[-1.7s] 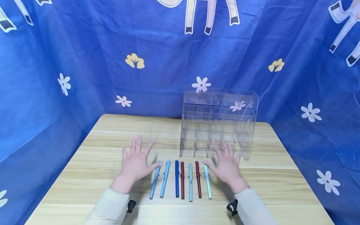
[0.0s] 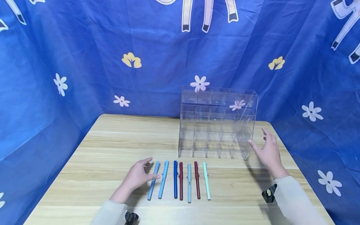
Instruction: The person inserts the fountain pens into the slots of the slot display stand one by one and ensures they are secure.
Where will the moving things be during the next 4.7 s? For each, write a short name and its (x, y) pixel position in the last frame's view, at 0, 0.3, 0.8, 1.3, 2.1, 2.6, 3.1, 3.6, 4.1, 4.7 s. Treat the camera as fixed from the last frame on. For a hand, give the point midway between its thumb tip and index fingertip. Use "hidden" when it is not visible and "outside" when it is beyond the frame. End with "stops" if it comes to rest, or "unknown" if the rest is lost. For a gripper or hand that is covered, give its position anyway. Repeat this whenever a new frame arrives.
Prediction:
gray-blue fountain pen: (154, 181) (154, 181) (154, 181) (152, 181) (152, 173) (159, 157) (171, 139) (182, 117) (194, 105) (204, 106)
left hand: (146, 168) (146, 170) (147, 172) (146, 173) (147, 166) (151, 150) (158, 135) (169, 112) (181, 101) (190, 101)

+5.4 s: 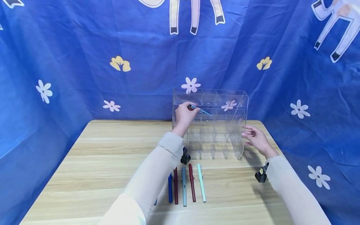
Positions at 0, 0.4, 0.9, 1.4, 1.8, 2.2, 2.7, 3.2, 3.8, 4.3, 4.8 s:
left hand: (189, 107) (192, 108) (192, 111) (189, 109) (188, 108) (189, 108) (188, 108) (175, 104) (160, 123) (151, 149) (150, 164)

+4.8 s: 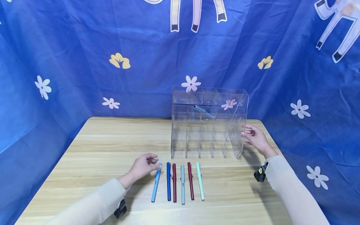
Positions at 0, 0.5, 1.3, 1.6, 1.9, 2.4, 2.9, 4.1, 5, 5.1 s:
sky-blue fountain pen: (157, 182) (157, 182) (146, 185) (146, 183) (152, 170) (160, 142) (170, 116) (184, 109) (189, 112) (189, 112)
left hand: (149, 163) (151, 171) (145, 174) (145, 170) (142, 156) (146, 131) (151, 110) (170, 104) (175, 107) (174, 107)

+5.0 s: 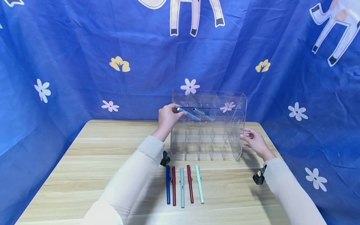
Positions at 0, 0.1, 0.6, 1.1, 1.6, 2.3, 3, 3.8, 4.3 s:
left hand: (174, 110) (174, 110) (172, 108) (172, 107) (171, 107) (172, 108) (163, 102) (136, 127) (145, 155)

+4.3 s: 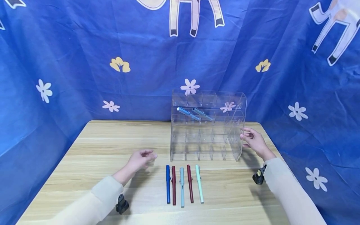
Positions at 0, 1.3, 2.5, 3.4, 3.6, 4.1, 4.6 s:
dark blue fountain pen: (168, 184) (168, 184) (159, 174) (166, 134) (163, 125) (161, 112) (170, 111)
left hand: (145, 154) (159, 175) (154, 167) (147, 131) (145, 123) (145, 111) (155, 109)

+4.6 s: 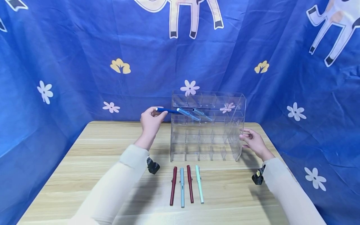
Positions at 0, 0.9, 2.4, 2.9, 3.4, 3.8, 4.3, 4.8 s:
left hand: (155, 110) (163, 111) (159, 107) (160, 107) (161, 107) (157, 108) (138, 116) (130, 137)

